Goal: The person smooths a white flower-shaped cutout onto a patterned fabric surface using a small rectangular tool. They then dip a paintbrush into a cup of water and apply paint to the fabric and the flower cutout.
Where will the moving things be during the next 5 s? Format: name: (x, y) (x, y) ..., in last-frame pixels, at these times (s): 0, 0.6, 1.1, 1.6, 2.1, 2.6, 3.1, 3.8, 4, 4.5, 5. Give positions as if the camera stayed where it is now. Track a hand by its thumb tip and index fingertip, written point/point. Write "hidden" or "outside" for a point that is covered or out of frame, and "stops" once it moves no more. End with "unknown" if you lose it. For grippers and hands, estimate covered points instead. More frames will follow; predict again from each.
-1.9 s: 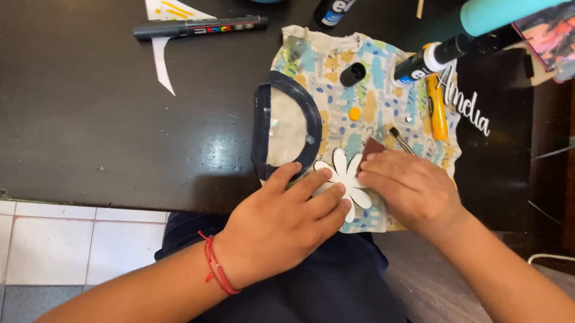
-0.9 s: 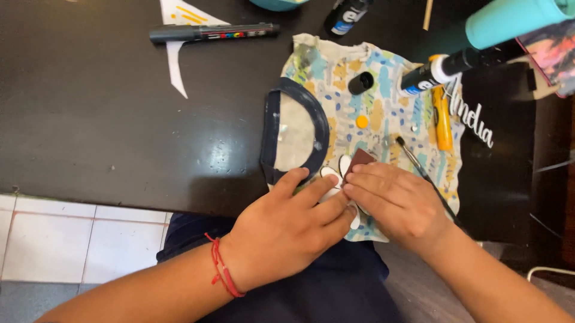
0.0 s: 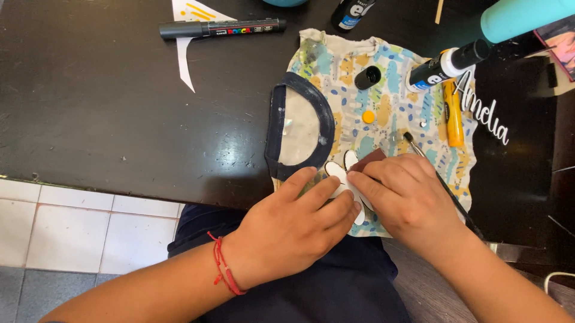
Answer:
small maroon sandpaper piece: (369, 163) (400, 180) (428, 195) (417, 295) (440, 310) (419, 319) (436, 243) (383, 175) (383, 173) (392, 159) (403, 166)
left hand: (344, 218)/(355, 202) (342, 218)/(353, 205) (357, 236)/(364, 214) (409, 284)/(397, 273) (422, 298)/(411, 298) (424, 317)/(422, 305) (395, 290)/(399, 268) (372, 258)/(375, 207) (370, 256)/(375, 204) (368, 259)/(373, 208) (366, 255)/(376, 209)
right hand: (369, 183)/(354, 175) (390, 170)/(378, 165) (456, 174)/(455, 143) (424, 278)/(424, 238) outside/(440, 304) outside/(418, 318) (430, 259)/(430, 250) (380, 181)/(376, 179) (380, 180)/(375, 178) (383, 189)/(379, 178) (397, 191)/(389, 185)

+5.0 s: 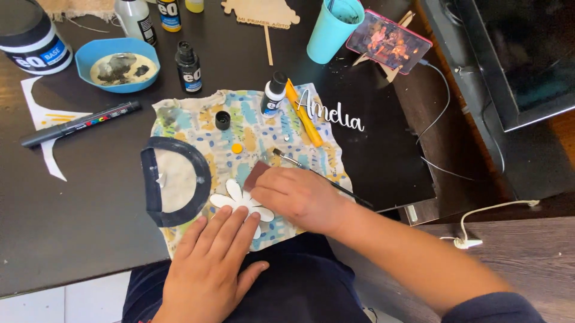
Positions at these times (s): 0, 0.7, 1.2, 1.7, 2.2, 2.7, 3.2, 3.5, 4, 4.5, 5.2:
small maroon sandpaper piece: (257, 176) (251, 183) (248, 177) (242, 170) (229, 184) (220, 183) (223, 190) (222, 186) (224, 183) (223, 180) (222, 162)
left hand: (267, 262)/(255, 218) (265, 263)/(258, 228) (256, 269)/(251, 230) (255, 270)/(249, 231) (254, 272)/(244, 233) (250, 271)/(242, 232) (250, 271)/(242, 229) stops
right hand: (259, 197)/(253, 194) (256, 206)/(248, 204) (263, 192)/(246, 193) (253, 187)/(241, 182) (241, 206)/(229, 200) (232, 202)/(215, 200) (236, 202)/(219, 199) (235, 198)/(217, 199) (234, 205)/(221, 198) (241, 204)/(226, 198) (231, 170)/(232, 166)

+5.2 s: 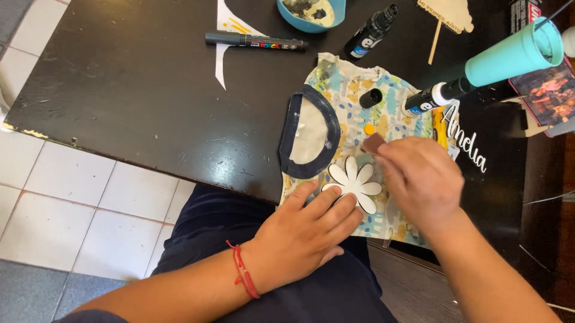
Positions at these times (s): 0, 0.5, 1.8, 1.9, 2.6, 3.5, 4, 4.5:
small maroon sandpaper piece: (374, 144) (357, 169) hidden hidden hidden hidden (367, 166) (362, 157)
right hand: (380, 155)/(382, 152) (354, 187)/(354, 174) (368, 173)/(357, 170) (371, 173)/(359, 169) (371, 167)/(353, 163) (366, 170)/(355, 163) (366, 182)/(351, 177) (365, 192)/(352, 182)

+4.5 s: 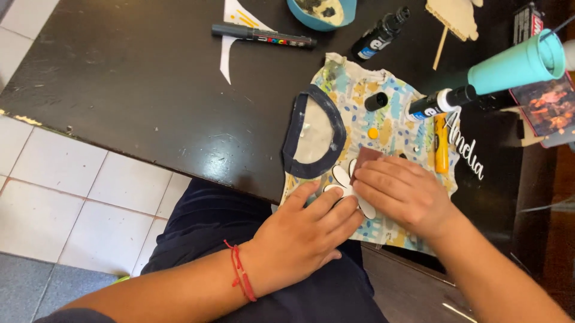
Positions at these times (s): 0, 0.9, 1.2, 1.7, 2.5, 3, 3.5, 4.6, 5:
small maroon sandpaper piece: (367, 161) (356, 149) (352, 150) (357, 164) (361, 151) (371, 177) (372, 170) (482, 219) (484, 223)
left hand: (337, 255)/(360, 212) (335, 255)/(359, 212) (335, 256)/(360, 213) (336, 257)/(360, 212) (338, 257)/(360, 212) (339, 258)/(359, 212) (337, 257)/(359, 213) (327, 191)/(349, 159) (347, 228)/(348, 206)
right hand: (369, 196)/(356, 185) (361, 182)/(355, 178) (355, 178)/(353, 176) (362, 198)/(353, 194) (356, 179)/(350, 174) (369, 208)/(362, 198) (373, 196)/(359, 190) (487, 233)/(476, 224) (409, 246)/(421, 224)

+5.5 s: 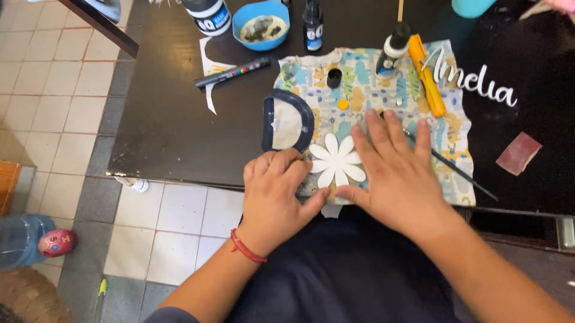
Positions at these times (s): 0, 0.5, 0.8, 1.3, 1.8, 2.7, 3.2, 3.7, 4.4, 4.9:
white flower cutout: (337, 161) (337, 161) (335, 165) (339, 182) (318, 170) (286, 228) (322, 180) (323, 158) (325, 162) (325, 162)
left hand: (325, 190)/(308, 172) (325, 190)/(306, 169) (328, 194)/(311, 167) (319, 197)/(312, 189) (341, 260)/(334, 211) (199, 210)/(211, 110) (317, 225)/(280, 151) (310, 194)/(281, 146) (298, 181)/(290, 141) (256, 179)/(257, 195)
right hand: (335, 190)/(357, 127) (330, 201)/(355, 135) (382, 245)/(376, 226) (378, 201)/(373, 177) (323, 194)/(298, 183) (300, 231)/(272, 203) (372, 169)/(312, 157) (373, 145)/(328, 132) (475, 128)/(468, 114) (379, 57)/(402, 52)

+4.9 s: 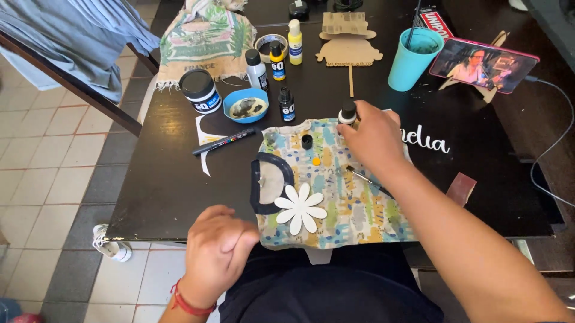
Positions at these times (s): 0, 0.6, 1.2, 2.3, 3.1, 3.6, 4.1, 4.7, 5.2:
white paint bottle: (348, 120) hidden hidden (353, 255) (344, 215) (349, 209) (344, 204) (354, 199) (357, 120)
black bottle cap: (349, 108) hidden hidden (356, 250) (325, 211) (323, 203) (313, 201) (300, 211) (278, 178)
left hand: (251, 223)/(252, 238) (343, 297)/(321, 295) (347, 258)/(312, 267) (352, 264)/(363, 234) (321, 198)/(292, 225) (319, 211)/(326, 193) (307, 185)/(279, 216) (295, 218)/(296, 198) (276, 186)/(282, 169)
right hand: (338, 124)/(355, 119) (335, 276)/(319, 278) (313, 267)/(327, 271) (352, 266)/(348, 237) (342, 224)/(343, 209) (346, 213)/(345, 200) (346, 212)/(343, 197) (343, 207)/(358, 184) (347, 132)/(360, 109)

